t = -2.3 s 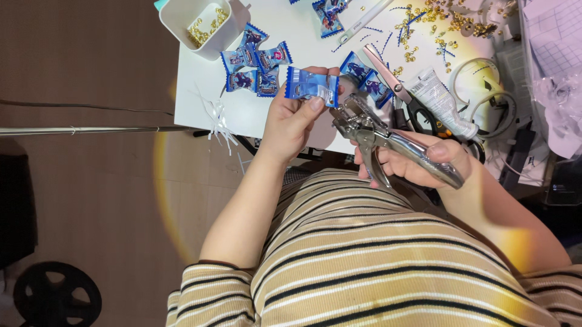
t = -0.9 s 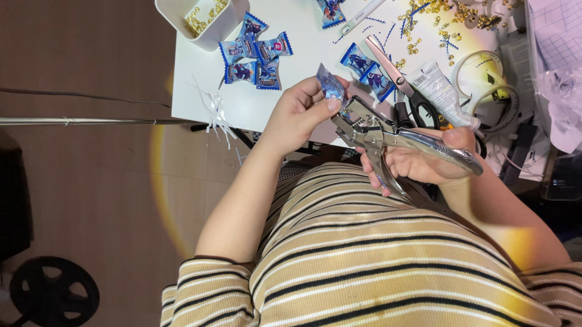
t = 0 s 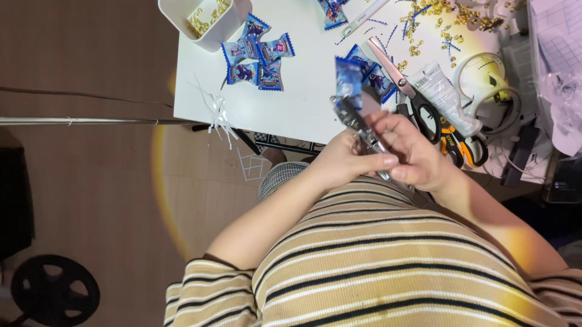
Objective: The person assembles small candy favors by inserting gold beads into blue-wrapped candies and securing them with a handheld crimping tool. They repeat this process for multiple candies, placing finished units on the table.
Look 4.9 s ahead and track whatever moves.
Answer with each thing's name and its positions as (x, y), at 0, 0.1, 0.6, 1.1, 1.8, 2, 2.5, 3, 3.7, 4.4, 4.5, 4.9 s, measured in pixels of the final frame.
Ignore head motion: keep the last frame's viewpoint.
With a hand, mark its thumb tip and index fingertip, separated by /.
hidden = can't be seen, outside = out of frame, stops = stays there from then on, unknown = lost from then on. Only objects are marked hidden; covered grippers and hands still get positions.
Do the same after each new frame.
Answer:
silver metal crimping pliers: (366, 134) (366, 130) (380, 139) (393, 141) (385, 133) (383, 137) (398, 143) (344, 123) (353, 87) stops
blue-wrapped candy: (348, 78) (353, 72) (391, 87) (420, 89) (387, 70) (377, 71) (370, 70) (330, 5) hidden hidden hidden hidden
blue-wrapped candy with pink mark: (276, 49) (276, 49) (276, 49) (276, 49) (276, 49) (276, 49) (276, 49) (279, 45) (283, 40) (360, 101) (353, 111) (345, 110)
left hand: (394, 159)/(388, 118) (388, 152)/(378, 99) (410, 174)/(385, 129) (408, 182)/(390, 148) (360, 114)/(346, 79) (366, 98)/(387, 81) (365, 94)/(390, 65) (340, 19)/outside (282, 53)/(268, 28) (343, 114)/(363, 94) (342, 114)/(358, 114) (337, 124)/(321, 69)
right hand: (392, 171)/(374, 126) (387, 160)/(366, 128) (360, 178)/(359, 154) (363, 177)/(362, 160) (387, 188)/(367, 156) (401, 192)/(369, 157) (408, 168)/(367, 160) (345, 165)/(361, 112) (359, 151)/(344, 129) (365, 124)/(368, 102) (358, 131)/(359, 128) (348, 125)/(349, 125)

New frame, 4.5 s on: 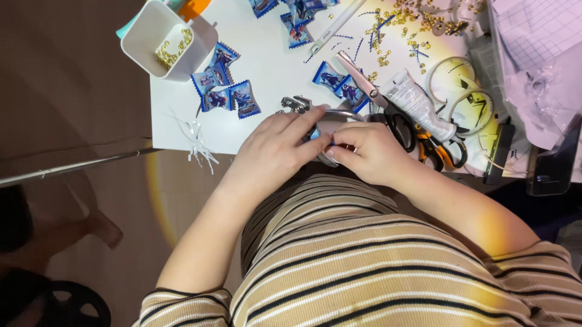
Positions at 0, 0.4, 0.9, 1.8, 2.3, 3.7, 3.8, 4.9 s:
silver metal crimping pliers: (316, 111) (316, 111) (316, 111) (313, 141) (323, 153) (321, 150) (325, 156) (290, 115)
blue-wrapped candy with pink mark: (318, 137) (314, 132) (314, 132) (264, 106) (302, 113) (294, 100) (274, 87) (312, 106)
left hand: (308, 140)/(324, 139) (306, 149)/(283, 98) (312, 146)/(311, 144) (250, 123)/(259, 135) (282, 129)/(285, 141) (276, 124)/(280, 130) (260, 109)/(267, 115) (310, 135)/(306, 140)
right hand: (329, 152)/(330, 148) (321, 144)/(322, 144) (317, 146)/(323, 146) (346, 169)/(316, 139) (405, 174)/(327, 149) (384, 181)/(322, 150) (370, 193)/(325, 147) (337, 134)/(337, 127)

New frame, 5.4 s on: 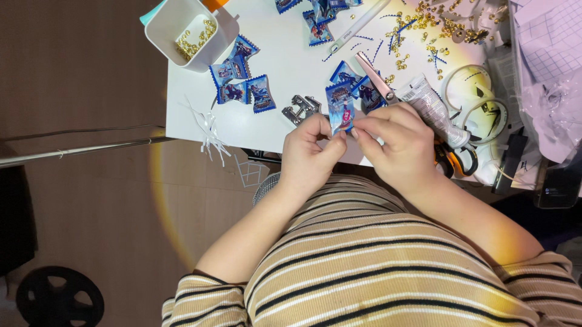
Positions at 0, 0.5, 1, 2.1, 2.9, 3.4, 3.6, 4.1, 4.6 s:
blue-wrapped candy with pink mark: (341, 108) (354, 111) (350, 104) (297, 96) (319, 98) (333, 111) (334, 115) (340, 117) (328, 111)
small gold eyelet bead: hidden hidden hidden (393, 72) (366, 99) (350, 107) (353, 112) hidden hidden
left hand: (341, 132)/(336, 141) (350, 134)/(341, 140) (344, 126)/(336, 133) (311, 117)/(298, 104) (331, 110)/(316, 103) (341, 118)/(328, 108) (346, 123)/(334, 111) (357, 134)/(332, 101) (332, 126)/(326, 110)
right hand: (357, 125)/(356, 124) (366, 133)/(367, 135) (369, 125)/(370, 125) (399, 76)/(394, 67) (370, 97)/(366, 94) (355, 106)/(352, 106) (355, 110)/(356, 109) (365, 115)/(369, 119) (341, 144)/(346, 135)

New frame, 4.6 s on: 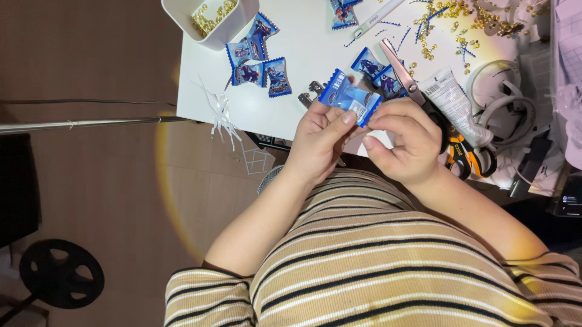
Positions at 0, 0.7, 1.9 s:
silver metal crimping pliers: (315, 94) (315, 94) (359, 155)
blue-wrapped candy with pink mark: (350, 98) (343, 105) (302, 96)
left hand: (353, 114)/(348, 97) (352, 115)/(340, 90) (318, 112)/(301, 84)
right hand: (364, 133)/(370, 125) (386, 108)/(385, 107) (418, 180)/(352, 155)

